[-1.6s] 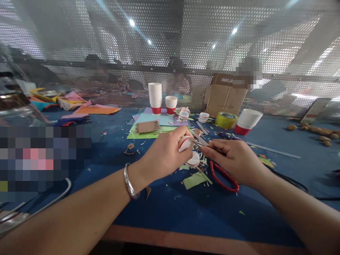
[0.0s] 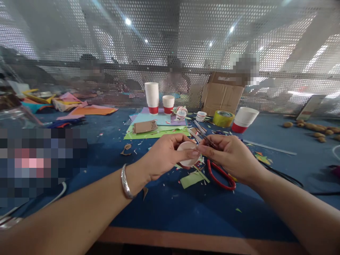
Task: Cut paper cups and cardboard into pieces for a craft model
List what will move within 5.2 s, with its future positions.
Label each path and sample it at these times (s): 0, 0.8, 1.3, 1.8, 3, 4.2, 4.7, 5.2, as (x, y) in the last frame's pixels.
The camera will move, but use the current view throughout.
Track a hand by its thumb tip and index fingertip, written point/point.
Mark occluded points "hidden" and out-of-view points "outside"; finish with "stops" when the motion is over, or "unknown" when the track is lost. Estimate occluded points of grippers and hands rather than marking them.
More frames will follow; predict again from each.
white round paper cup base: (188, 154) (188, 155) (188, 154) (185, 145) (188, 145) (188, 150) (186, 151) (184, 151)
left hand: (204, 153)/(198, 149) (204, 154)/(198, 150) (203, 151)/(196, 149) (194, 139)/(185, 137) (200, 142)/(192, 139) (199, 143)/(191, 143) (200, 143)/(191, 145) (196, 144)/(192, 145)
right hand: (196, 149)/(199, 152) (197, 150)/(201, 153) (199, 148)/(202, 151) (197, 143)/(200, 153) (198, 146)/(204, 154) (203, 146)/(216, 158) (201, 146)/(219, 157) (202, 147)/(216, 158)

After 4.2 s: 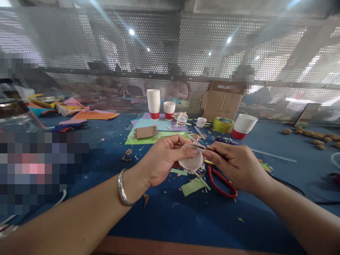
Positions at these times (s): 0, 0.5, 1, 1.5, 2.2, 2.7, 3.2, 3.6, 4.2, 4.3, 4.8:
white round paper cup base: (190, 157) (188, 158) (186, 157) (188, 160) (188, 159) (189, 161) (186, 159) (188, 163) (189, 162) (188, 158) (186, 151)
left hand: (201, 150)/(192, 149) (202, 150)/(193, 152) (198, 151)/(193, 152) (203, 159)/(200, 156) (202, 155)/(199, 155) (203, 157)/(201, 159) (199, 157)/(198, 156) (198, 163)/(199, 163) (203, 161)/(201, 160) (203, 158)/(201, 157) (194, 143)/(189, 142)
right hand: (204, 153)/(217, 165) (203, 153)/(220, 164) (204, 154)/(217, 165) (198, 157)/(203, 159) (200, 158)/(202, 162) (204, 164)/(203, 165) (204, 151)/(208, 154) (199, 159)/(204, 165) (201, 163)/(203, 167) (202, 160)/(204, 165) (195, 156)/(198, 157)

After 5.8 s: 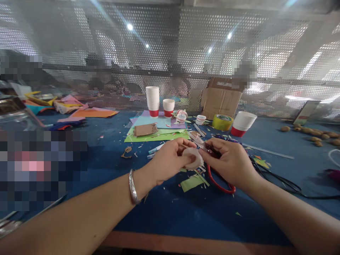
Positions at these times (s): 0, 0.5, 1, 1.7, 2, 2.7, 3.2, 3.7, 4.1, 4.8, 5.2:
white round paper cup base: (192, 158) (184, 144) (181, 141) (183, 143) (183, 142) (186, 148) (189, 149) (187, 142) stops
left hand: (198, 158)/(195, 149) (189, 141)/(184, 136) (185, 140)/(184, 134) (188, 141)/(188, 139) (188, 141)/(189, 139) (192, 149)/(190, 140) (190, 135)/(196, 140) (192, 151)/(193, 135) (193, 153)/(192, 133) (193, 153)/(194, 134) (194, 154)/(194, 136)
right hand: (199, 153)/(206, 156) (197, 149)/(204, 153) (196, 149)/(204, 157) (197, 149)/(209, 160) (198, 149)/(209, 161) (198, 149)/(209, 159) (201, 149)/(213, 158) (201, 149)/(212, 157) (198, 153)/(208, 163) (197, 154)/(203, 164) (197, 155)/(203, 164)

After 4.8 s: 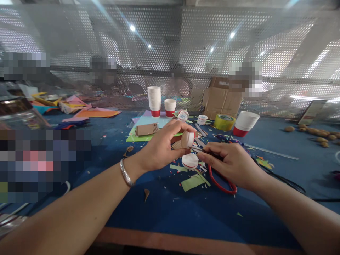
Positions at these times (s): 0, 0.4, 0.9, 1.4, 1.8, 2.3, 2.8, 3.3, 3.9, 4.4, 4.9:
white round paper cup base: (188, 140) (187, 141) (187, 139) (188, 139) (188, 140) (189, 142) (189, 142) (183, 142) (193, 157) (189, 161) (191, 161)
left hand: (194, 153)/(195, 134) (194, 154)/(195, 136) (193, 151)/(196, 134) (192, 150)/(198, 133) (190, 151)/(199, 135) (189, 150)/(201, 138) (190, 152)/(201, 139) (188, 133)/(195, 138) (203, 157)/(199, 159) (201, 160)/(195, 161) (206, 158)/(197, 159)
right hand: (197, 154)/(204, 164) (198, 155)/(204, 164) (198, 153)/(208, 164) (199, 152)/(213, 164) (201, 150)/(217, 163) (201, 150)/(217, 163) (201, 151)/(216, 164) (203, 146)/(212, 156) (196, 156)/(200, 159) (194, 159)/(200, 162) (202, 156)/(207, 161)

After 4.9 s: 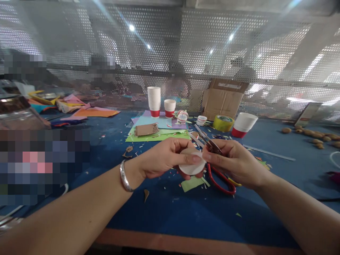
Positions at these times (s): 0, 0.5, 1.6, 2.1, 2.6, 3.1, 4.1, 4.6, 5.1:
white round paper cup base: (191, 161) (187, 145) (191, 149) (193, 151) (193, 152) stops
left hand: (206, 158)/(197, 159) (196, 139)/(184, 145) (201, 146)/(197, 146) (204, 147)/(203, 146) (202, 145)/(200, 149) (197, 143)/(199, 146) (197, 142)/(198, 145) (198, 142)/(198, 146) (199, 142)/(199, 149)
right hand: (202, 156)/(207, 162) (200, 146)/(202, 157) (201, 150)/(209, 159) (203, 150)/(215, 159) (204, 150)/(214, 160) (202, 150)/(211, 159) (202, 150)/(209, 158) (202, 150)/(213, 160) (204, 149)/(213, 160)

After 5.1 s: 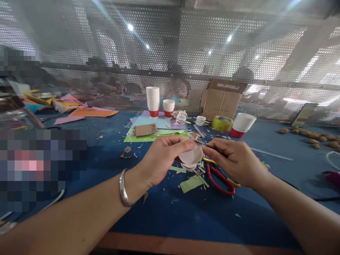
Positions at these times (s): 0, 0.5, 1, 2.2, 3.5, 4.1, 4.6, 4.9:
red and yellow handled scissors: (212, 161) (212, 161) (212, 161) (211, 162) (215, 165) (213, 175) (213, 169) (213, 169)
white round paper cup base: (190, 154) (188, 154) (186, 151) (193, 166) (172, 151) (166, 156) hidden hidden
left hand: (198, 142)/(198, 149) (199, 144)/(198, 150) (195, 143)/(195, 148) (203, 159)/(201, 158) (180, 142)/(177, 148) (174, 148)/(175, 151) (194, 183)/(188, 175) (191, 186)/(188, 184)
right hand: (203, 150)/(212, 160) (202, 150)/(215, 161) (201, 149)/(214, 160) (201, 156)/(206, 161) (200, 159)/(205, 167) (207, 180)/(209, 184) (208, 166)/(210, 170) (206, 165)/(210, 169)

